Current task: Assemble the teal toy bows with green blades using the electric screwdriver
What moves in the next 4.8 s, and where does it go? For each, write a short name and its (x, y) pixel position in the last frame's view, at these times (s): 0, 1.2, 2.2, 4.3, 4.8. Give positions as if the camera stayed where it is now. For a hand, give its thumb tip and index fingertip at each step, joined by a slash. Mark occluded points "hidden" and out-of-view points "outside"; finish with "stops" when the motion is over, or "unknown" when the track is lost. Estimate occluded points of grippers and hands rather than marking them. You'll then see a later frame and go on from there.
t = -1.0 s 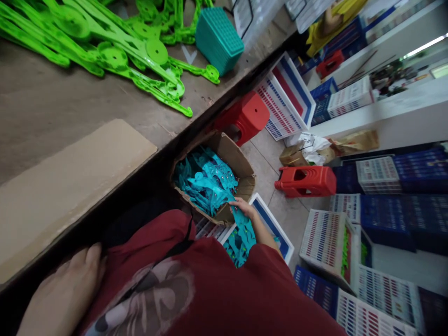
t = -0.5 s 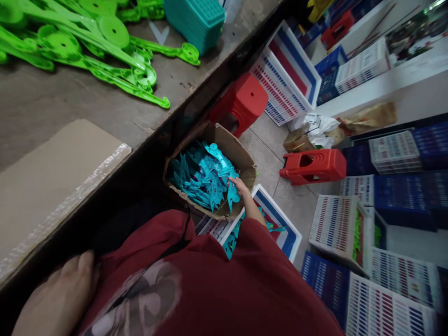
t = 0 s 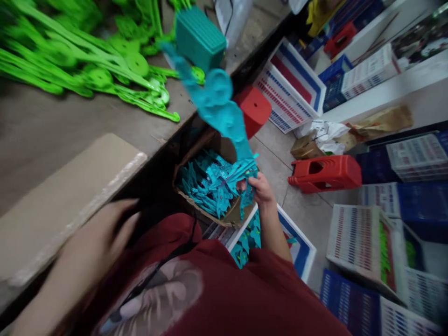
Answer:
teal toy bow body: (227, 119) (16, 210) stops

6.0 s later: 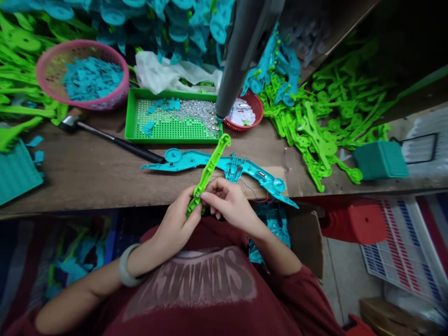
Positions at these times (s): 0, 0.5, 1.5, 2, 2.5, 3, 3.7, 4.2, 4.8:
green plastic blade: (205, 179) (203, 178) (96, 189) (62, 184) (67, 162) (91, 138) (166, 157) (176, 150) (181, 151)
small black-handled hammer: (112, 139) (112, 139) (90, 138) (83, 86) (101, 62) (107, 61) stops
left hand: (199, 204)/(203, 190) (195, 199)/(202, 184) (93, 204)/(112, 198) (58, 192)/(88, 182) (65, 168)/(90, 163) (96, 160)/(109, 151) (173, 171)/(186, 169) (174, 163)/(186, 158) (177, 168)/(185, 158)
right hand: (200, 195)/(206, 196) (196, 194)/(205, 197) (116, 156)/(121, 157) (105, 57)/(116, 63) (137, 55)/(138, 57) (138, 180)/(133, 162) (170, 151)/(171, 159) (181, 160)/(180, 155) (189, 160)/(190, 163)

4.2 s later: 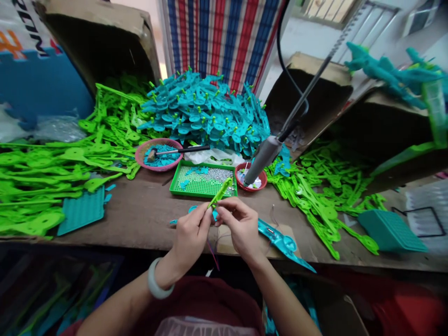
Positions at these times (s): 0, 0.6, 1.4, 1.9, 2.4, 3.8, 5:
teal toy bow body: (261, 227) (261, 227) (261, 227) (261, 227) (261, 227) (249, 223) (246, 224)
green plastic blade: (214, 202) (214, 202) (217, 213) (216, 216) (214, 217) (187, 212) (185, 215)
left hand: (210, 210)/(216, 208) (210, 214)/(215, 207) (211, 227)/(217, 213) (211, 223)/(214, 222) (209, 228)/(212, 226) (196, 213)/(191, 219) (184, 229)/(197, 226)
right hand: (218, 208)/(216, 205) (221, 209)/(220, 211) (223, 219)/(217, 217) (219, 217)/(219, 220) (217, 221)/(216, 223) (220, 232)/(216, 224) (208, 226)/(203, 229)

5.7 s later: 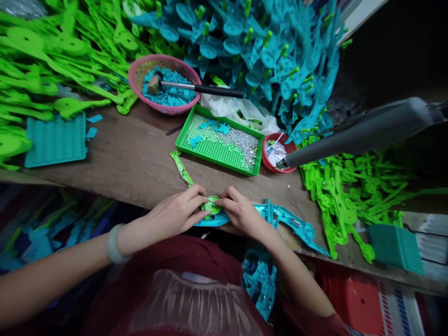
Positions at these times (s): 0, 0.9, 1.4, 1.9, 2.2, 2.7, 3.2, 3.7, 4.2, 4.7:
teal toy bow body: (269, 213) (275, 220) (275, 216) (275, 215) (276, 216) (277, 216) (277, 216) (267, 216) (276, 222) (273, 220)
green plastic blade: (191, 183) (195, 191) (193, 186) (195, 187) (195, 187) (196, 187) (195, 187) (188, 181) (190, 185) (191, 185)
left hand: (208, 210)/(209, 204) (208, 216)/(212, 211) (207, 214)/(207, 210) (208, 212)/(204, 213) (210, 211)/(205, 211) (210, 211)/(206, 210) (213, 214)/(214, 211) (204, 206)/(210, 204) (224, 217)/(218, 210) (223, 218)/(220, 217)
right hand: (223, 204)/(214, 206) (222, 207)/(222, 211) (219, 203)/(219, 207) (218, 205)/(217, 207) (219, 197)/(220, 200) (215, 208)/(215, 209) (229, 205)/(223, 208) (222, 203)/(214, 206) (229, 204)/(224, 203) (232, 206)/(224, 210)

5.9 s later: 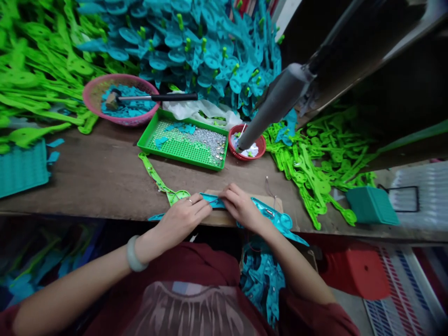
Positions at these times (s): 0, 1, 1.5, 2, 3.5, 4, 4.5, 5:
teal toy bow body: (251, 204) (228, 204) (236, 206) (244, 209) stops
right hand: (223, 199)/(218, 202) (208, 197)/(207, 202) (163, 195)/(166, 190) (168, 191)/(165, 192) (164, 192)/(166, 198) (162, 191)/(162, 194) (164, 193)/(165, 200) (165, 203)/(162, 190)

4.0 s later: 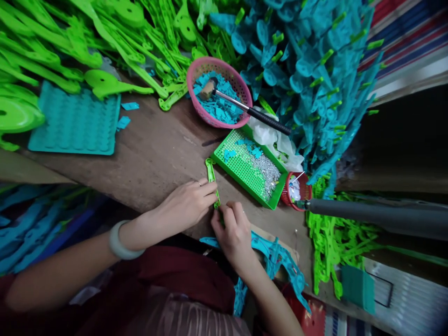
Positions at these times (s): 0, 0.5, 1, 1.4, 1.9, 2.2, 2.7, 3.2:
left hand: (210, 203)/(213, 205) (210, 201)/(211, 205) (208, 205)/(212, 207) (213, 205)/(212, 205) (215, 204)/(213, 203) stops
right hand: (218, 211)/(216, 213) (220, 214)/(215, 219) (216, 225)/(215, 208) (218, 226)/(215, 211) (216, 226)/(214, 213) (218, 226)/(215, 212) (219, 225)/(214, 212) (222, 222)/(217, 212)

